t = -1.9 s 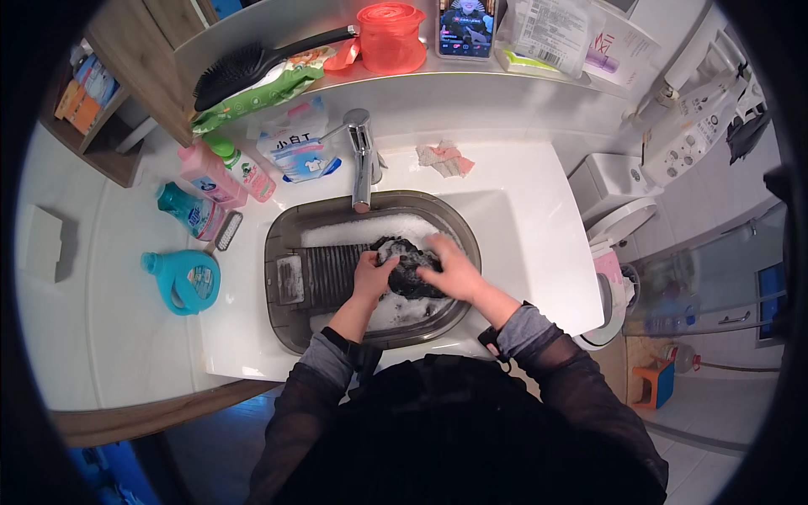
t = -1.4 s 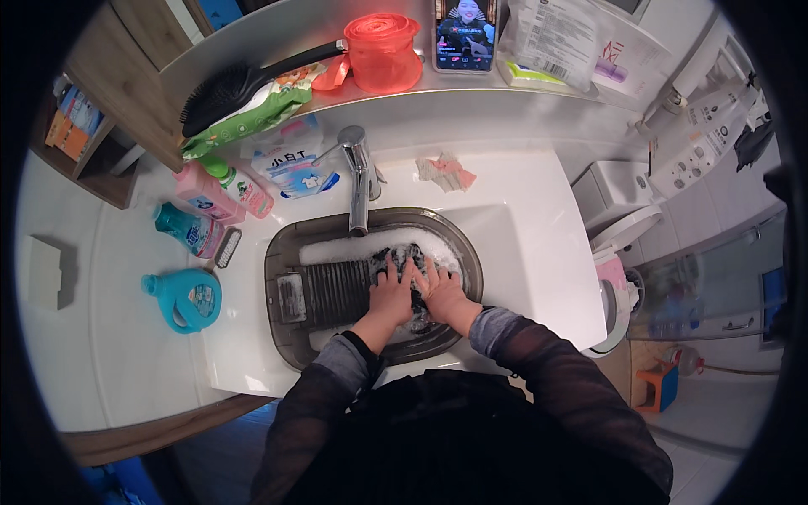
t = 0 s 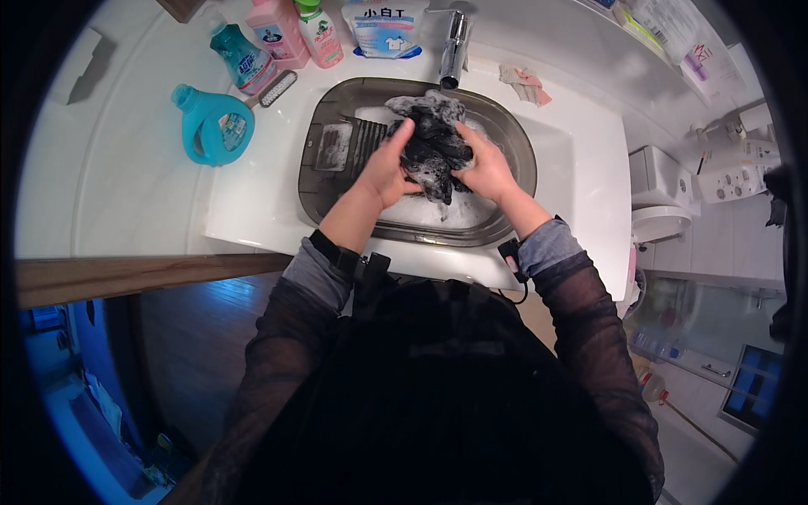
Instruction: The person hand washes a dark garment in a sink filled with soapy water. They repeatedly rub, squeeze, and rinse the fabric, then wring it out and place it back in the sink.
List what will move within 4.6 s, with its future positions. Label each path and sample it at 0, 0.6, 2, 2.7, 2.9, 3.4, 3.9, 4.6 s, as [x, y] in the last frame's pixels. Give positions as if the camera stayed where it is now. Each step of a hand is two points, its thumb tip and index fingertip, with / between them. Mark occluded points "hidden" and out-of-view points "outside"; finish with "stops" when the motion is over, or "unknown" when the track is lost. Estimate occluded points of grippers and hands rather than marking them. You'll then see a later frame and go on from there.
black garment: [432, 144] [375, 137] [439, 150] [396, 133] [394, 146] [416, 152] [432, 145] [431, 142]
left hand: [407, 118]/[425, 131] [373, 129]/[374, 104] [430, 158]/[439, 130] [382, 165]/[402, 100] [381, 182]/[411, 131] [405, 173]/[422, 146] [419, 167]/[438, 126] [412, 144]/[440, 127]
right hand: [455, 174]/[452, 123] [394, 174]/[385, 133] [429, 169]/[439, 145] [393, 168]/[406, 141] [387, 183]/[399, 150] [413, 173]/[429, 150] [430, 156]/[444, 142] [404, 151]/[439, 143]

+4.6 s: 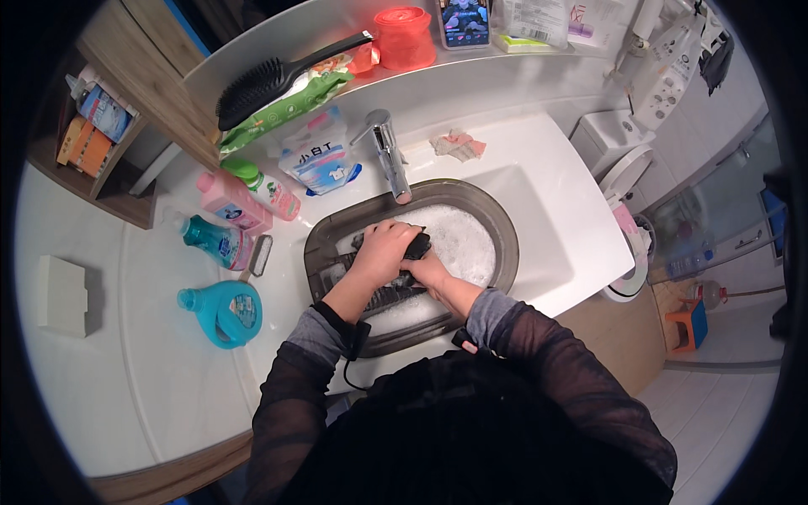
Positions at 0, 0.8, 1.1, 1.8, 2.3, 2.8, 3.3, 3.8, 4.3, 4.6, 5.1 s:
black garment: [414, 246] [411, 273] [420, 269] [430, 251] [396, 283] [415, 275] [417, 250] [404, 271] [409, 279] [413, 284] [424, 254]
left hand: [400, 258]/[415, 233] [413, 319]/[407, 263] [415, 295]/[418, 250] [409, 269]/[429, 230] [387, 298]/[398, 246] [413, 288]/[414, 245] [413, 273]/[416, 228] [396, 295]/[389, 238] [411, 312]/[405, 266] [412, 301]/[412, 263] [418, 272]/[426, 234]
right hand: [397, 266]/[419, 240] [427, 306]/[419, 255] [432, 305]/[431, 252] [425, 263]/[438, 234] [409, 305]/[400, 254] [425, 293]/[420, 249] [422, 265]/[424, 222] [399, 275]/[404, 237] [422, 306]/[421, 270] [421, 303]/[424, 269] [418, 267]/[436, 248]

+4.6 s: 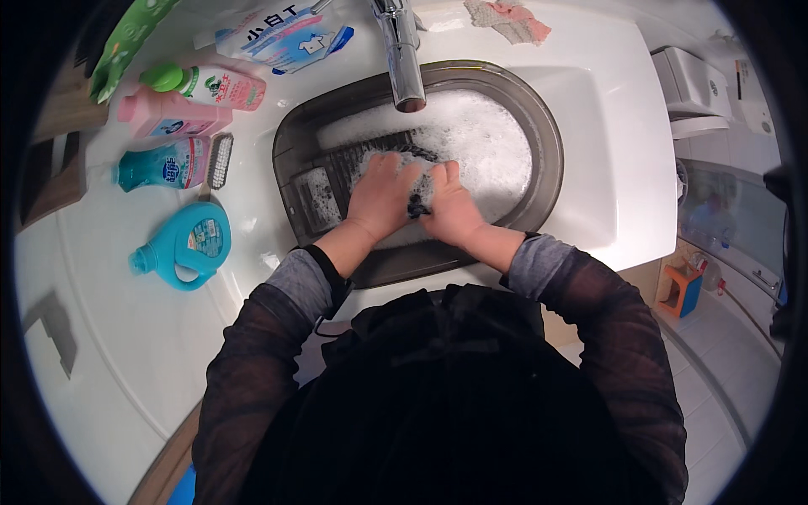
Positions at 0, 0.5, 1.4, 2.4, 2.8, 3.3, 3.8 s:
black garment: [415, 192] [435, 151] [392, 194] [417, 175] [414, 167] [434, 168] [434, 181]
left hand: [412, 212]/[417, 166] [424, 176]/[441, 126] [384, 215]/[390, 170] [411, 205]/[402, 140] [416, 189]/[375, 133] [359, 189]/[382, 165] [337, 185]/[362, 160]
right hand: [423, 215]/[432, 173] [425, 168]/[452, 141] [402, 227]/[398, 174] [427, 201]/[415, 136] [441, 187]/[435, 119] [505, 152]/[492, 136] [520, 172]/[518, 122]

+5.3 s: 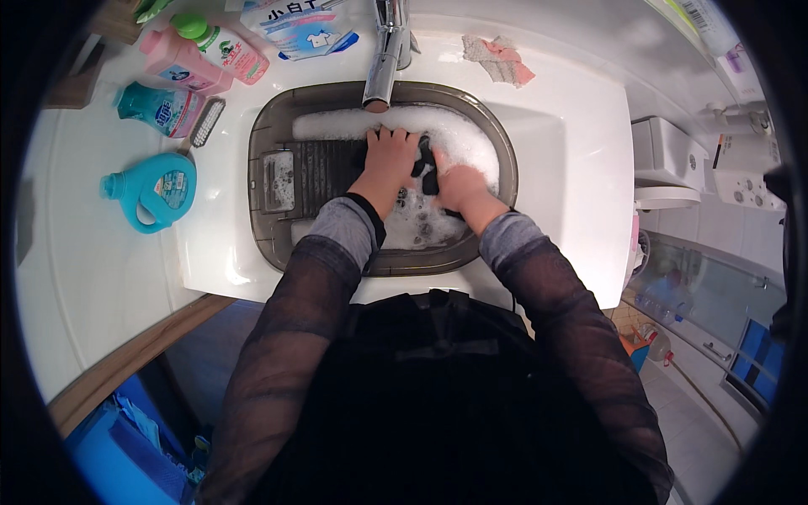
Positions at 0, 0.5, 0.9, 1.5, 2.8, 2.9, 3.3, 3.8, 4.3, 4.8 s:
black garment: [423, 162] [444, 171] [438, 155] [454, 165] [430, 165] [430, 163] [443, 187] [431, 133] [371, 136] [357, 169]
left hand: [407, 181]/[412, 132] [416, 181]/[413, 122] [428, 141]/[429, 111] [425, 169]/[402, 97] [431, 217]/[415, 162] [428, 211]/[417, 161] [427, 200]/[426, 152] [458, 197]/[381, 124] [363, 157]/[349, 133] [308, 184]/[301, 146]
right hand: [431, 203]/[436, 148] [459, 168]/[457, 140] [471, 165]/[451, 104] [455, 125]/[457, 85] [452, 208]/[450, 171] [450, 211]/[452, 182] [451, 178]/[453, 165] [457, 110]/[435, 88] [531, 72]/[462, 44] [446, 132]/[447, 134]

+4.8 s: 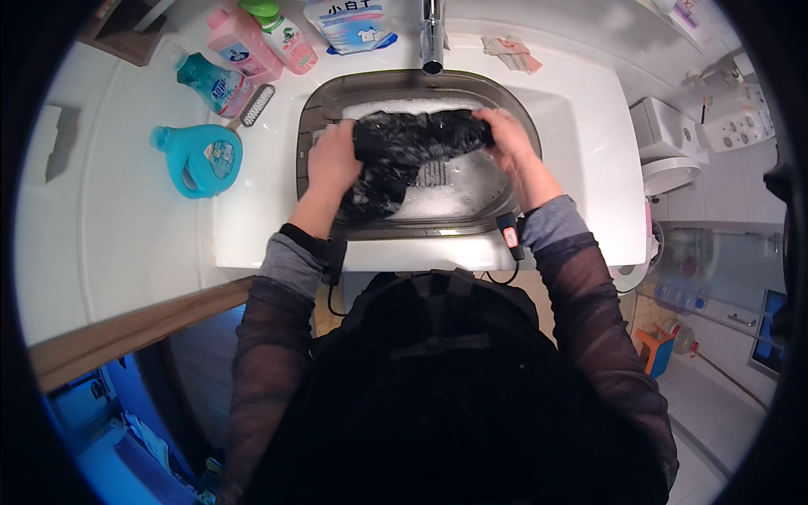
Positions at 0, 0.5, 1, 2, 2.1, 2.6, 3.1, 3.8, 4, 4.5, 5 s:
black garment: [401, 143] [394, 131] [418, 143] [400, 158] [388, 172] [403, 168] [406, 168] [404, 169] [414, 165] stops
left hand: [356, 159]/[351, 123] [361, 147]/[367, 126] [380, 167]/[379, 136] [375, 163]/[378, 138] [376, 163]/[377, 140] [379, 167]/[381, 138] [382, 172]/[386, 141] stops
right hand: [477, 109]/[477, 113] [488, 89]/[487, 91] [499, 115]/[501, 111] [443, 128]/[448, 121] [404, 145]/[409, 124] [424, 133]/[434, 128] [418, 133]/[428, 125] [425, 160]/[430, 142] [448, 135]/[463, 126] [438, 136]/[453, 125] [439, 149]/[451, 132]

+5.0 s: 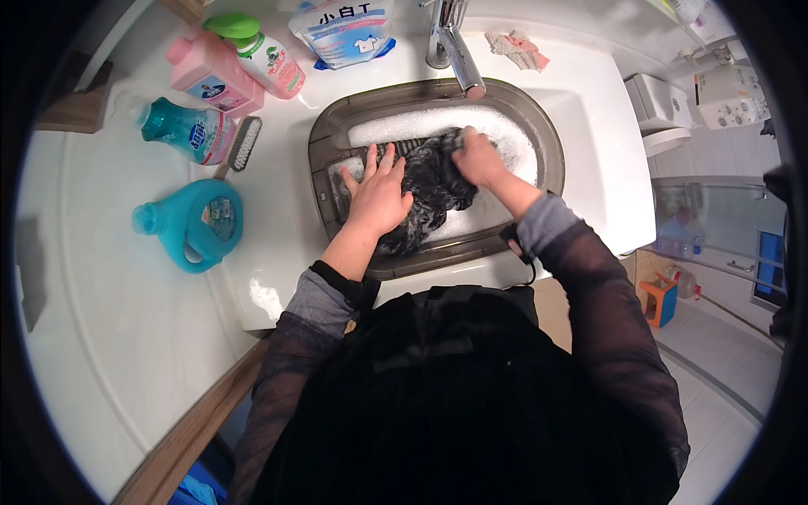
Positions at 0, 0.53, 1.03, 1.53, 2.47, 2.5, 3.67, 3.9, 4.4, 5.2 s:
black garment: [429, 184] [422, 194] [422, 196] [421, 204] [435, 171] [437, 169] [432, 175] [429, 168] [431, 173] [414, 213]
left hand: [405, 196]/[399, 161] [405, 196]/[396, 161] [405, 195]/[396, 159] [406, 193]/[397, 157] [400, 187]/[402, 151] [403, 188]/[406, 149] [401, 193]/[416, 170] [407, 188]/[406, 150] [407, 191]/[407, 156] [406, 194]/[410, 163]
right hand: [455, 158]/[462, 138] [436, 164]/[436, 142] [430, 160]/[427, 141] [423, 174]/[420, 154] [483, 126]/[476, 129] [490, 123]/[481, 125] [455, 132]/[455, 130] [459, 133]/[462, 124] [451, 136]/[464, 123] [416, 189]/[419, 166]

